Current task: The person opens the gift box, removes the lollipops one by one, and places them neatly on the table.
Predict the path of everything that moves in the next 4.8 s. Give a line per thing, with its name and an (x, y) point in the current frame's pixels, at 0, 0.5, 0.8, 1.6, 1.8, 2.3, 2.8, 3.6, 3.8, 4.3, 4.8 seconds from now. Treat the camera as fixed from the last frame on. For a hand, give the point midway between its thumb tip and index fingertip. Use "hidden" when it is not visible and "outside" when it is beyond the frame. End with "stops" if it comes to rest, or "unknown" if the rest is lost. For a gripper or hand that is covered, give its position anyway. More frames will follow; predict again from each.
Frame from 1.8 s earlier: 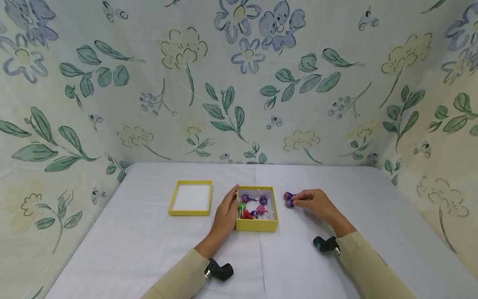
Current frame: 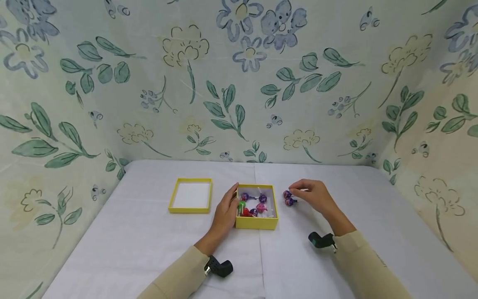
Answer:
right hand: (294, 190) (284, 188) (278, 188) (270, 193) (268, 195) (265, 197) (265, 199) (263, 201) (263, 201) (261, 199) (263, 193)

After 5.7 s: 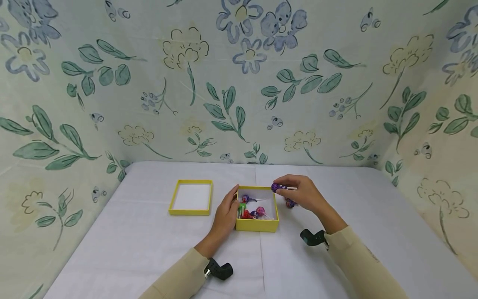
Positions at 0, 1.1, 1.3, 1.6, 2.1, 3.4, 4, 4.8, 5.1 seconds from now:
purple lollipop: (276, 188) (291, 198) (291, 200) (293, 202) (294, 207) (292, 211) stops
right hand: (279, 188) (296, 199) (297, 201) (299, 202) (299, 207) (300, 212) stops

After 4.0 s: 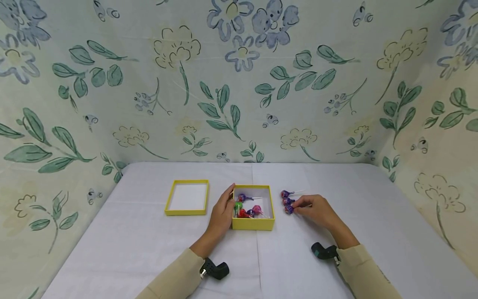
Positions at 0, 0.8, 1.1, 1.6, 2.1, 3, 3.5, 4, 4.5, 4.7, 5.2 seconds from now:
right hand: (298, 210) (299, 210) (299, 209) (300, 205) (293, 203) (269, 200) (260, 203) (255, 212) stops

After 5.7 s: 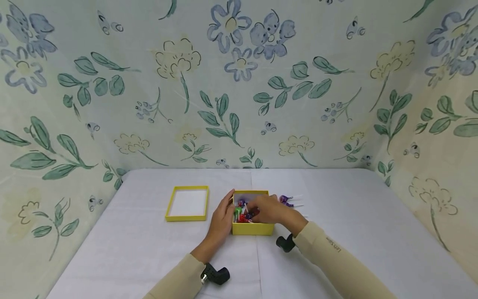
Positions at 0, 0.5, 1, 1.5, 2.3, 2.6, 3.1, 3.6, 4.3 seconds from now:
purple lollipop: (249, 216) (249, 216) (248, 216) (251, 210) (263, 200) (267, 200) (277, 203) (287, 208) (290, 217)
right hand: (252, 220) (252, 219) (251, 217) (253, 212) (266, 202) (270, 202) (281, 204) (290, 209) (295, 220)

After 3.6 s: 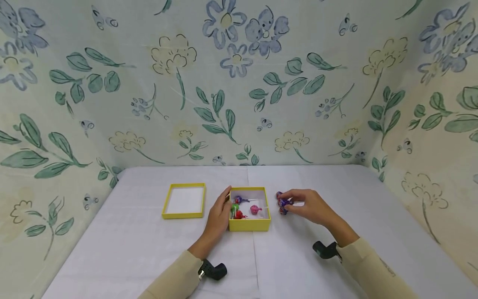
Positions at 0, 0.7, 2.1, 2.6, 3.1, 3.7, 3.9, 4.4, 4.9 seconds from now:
purple lollipop: (282, 203) (286, 211) (285, 217) stops
right hand: (285, 204) (291, 214) (292, 218) (294, 217) (294, 214) (279, 203) (275, 199) (263, 194) (252, 192)

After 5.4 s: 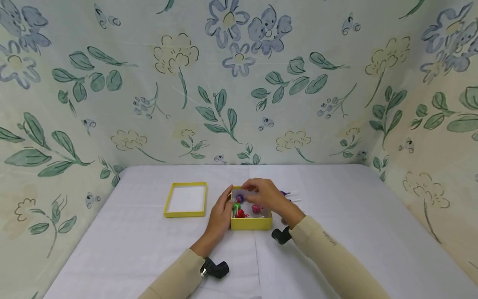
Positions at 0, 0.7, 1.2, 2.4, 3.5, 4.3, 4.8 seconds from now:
purple lollipop: (240, 199) (240, 199) (240, 199) (242, 201) (240, 199) (242, 192) (247, 186)
right hand: (246, 194) (242, 199) (242, 201) (244, 204) (242, 201) (244, 194) (249, 188)

